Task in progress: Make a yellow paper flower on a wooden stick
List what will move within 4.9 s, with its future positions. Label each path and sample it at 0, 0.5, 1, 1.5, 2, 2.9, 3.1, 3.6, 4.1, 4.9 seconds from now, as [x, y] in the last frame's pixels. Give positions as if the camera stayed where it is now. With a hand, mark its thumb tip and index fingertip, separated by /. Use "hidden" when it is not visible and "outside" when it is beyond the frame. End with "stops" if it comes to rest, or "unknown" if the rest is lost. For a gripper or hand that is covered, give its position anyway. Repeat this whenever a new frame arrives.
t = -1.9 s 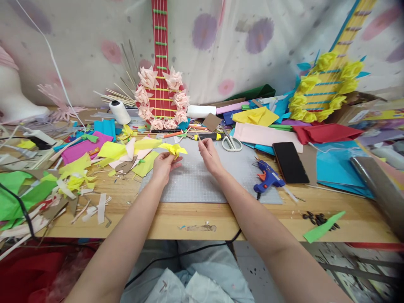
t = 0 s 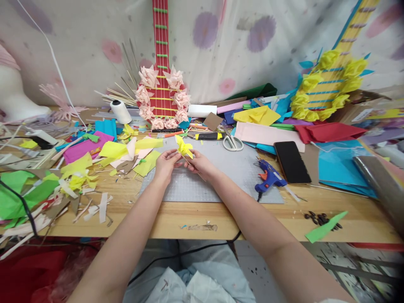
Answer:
yellow paper flower on a stick: [184, 148] [179, 151] [182, 149] [192, 144] [185, 145] [185, 142] [184, 143] [180, 146] [182, 146] [183, 150]
thin wooden stick: hidden hidden hidden [198, 171] [198, 171] hidden hidden hidden [189, 152] [190, 154]
left hand: [182, 154]/[177, 151] [180, 154]/[177, 151] [182, 154]/[177, 150] [189, 149]/[185, 147] [184, 149]/[174, 149] [184, 149]/[174, 151] [184, 149]/[174, 151] [180, 149]/[170, 153] [181, 151]/[172, 151] [182, 153]/[173, 149]
right hand: [183, 155]/[185, 150] [183, 159]/[187, 149] [183, 158]/[186, 142] [195, 146]/[199, 142] [189, 152]/[194, 146] [188, 149]/[195, 142] [188, 148]/[194, 143] [186, 160]/[190, 161] [191, 157]/[194, 160] [191, 156]/[192, 162]

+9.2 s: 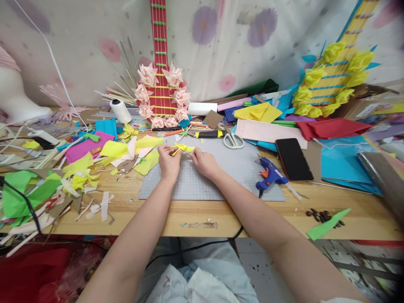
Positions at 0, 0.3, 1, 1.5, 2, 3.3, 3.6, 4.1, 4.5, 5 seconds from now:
yellow paper flower on a stick: [184, 149] [185, 149] [173, 144] [190, 150] [189, 151] [194, 148] [188, 148] stops
thin wooden stick: hidden hidden [189, 154] [200, 146] [184, 157] [195, 153] stops
left hand: [181, 151]/[170, 147] [180, 151]/[169, 148] [169, 148]/[159, 147] [178, 155]/[178, 145] [176, 160]/[176, 152] [187, 159]/[187, 157] [183, 154]/[180, 151] [183, 150]/[182, 152] stops
right hand: [190, 155]/[193, 155] [190, 156]/[192, 156] [193, 157]/[194, 155] [198, 154]/[199, 154] [187, 163]/[183, 158] [193, 155]/[193, 158] [190, 159]/[190, 161] stops

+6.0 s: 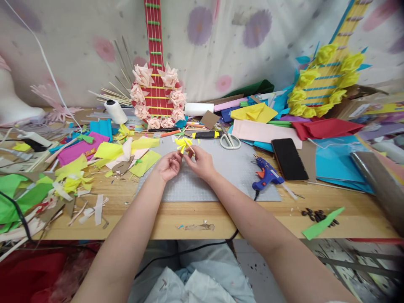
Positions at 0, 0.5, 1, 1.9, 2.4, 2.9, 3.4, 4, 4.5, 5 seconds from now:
yellow paper flower on a stick: [184, 144] [182, 145] [179, 148] [183, 152] stops

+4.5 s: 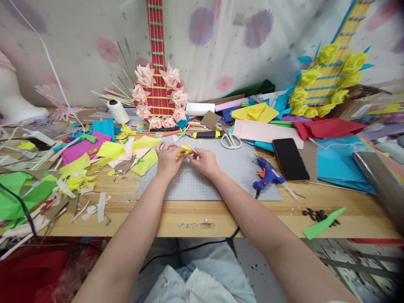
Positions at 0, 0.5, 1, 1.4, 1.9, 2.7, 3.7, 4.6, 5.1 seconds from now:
thin wooden stick: [193, 150] [193, 149] [190, 153] [191, 150] [192, 150] [198, 147] [200, 142] [205, 142] [198, 146]
left hand: [185, 155]/[186, 152] [185, 156]/[187, 152] [181, 155]/[187, 151] [181, 157]/[187, 150] [179, 157]/[183, 149] [188, 158]/[184, 155] [181, 157]/[183, 155] [177, 156]/[179, 152] [178, 148]/[176, 150]
right hand: [191, 157]/[188, 154] [192, 156]/[189, 155] [190, 157]/[186, 158] [191, 157]/[188, 155] [189, 158]/[187, 158] [192, 154]/[191, 155] [188, 148]/[192, 150] [195, 150]/[196, 147] [194, 149]/[191, 148]

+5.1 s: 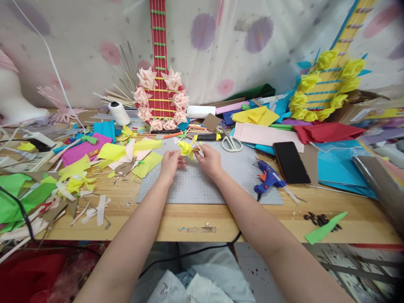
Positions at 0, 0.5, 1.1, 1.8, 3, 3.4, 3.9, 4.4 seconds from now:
left hand: [179, 151]/[177, 153] [180, 154]/[177, 154] [177, 151]/[174, 150] [184, 155]/[183, 147] [178, 152]/[168, 152] [180, 151]/[172, 152] [180, 152]/[176, 151] [179, 152]/[178, 150]
right hand: [195, 151]/[192, 151] [190, 154]/[189, 149] [184, 158]/[184, 159] [190, 156]/[193, 157] [186, 160]/[191, 159] [186, 161]/[191, 160] stops

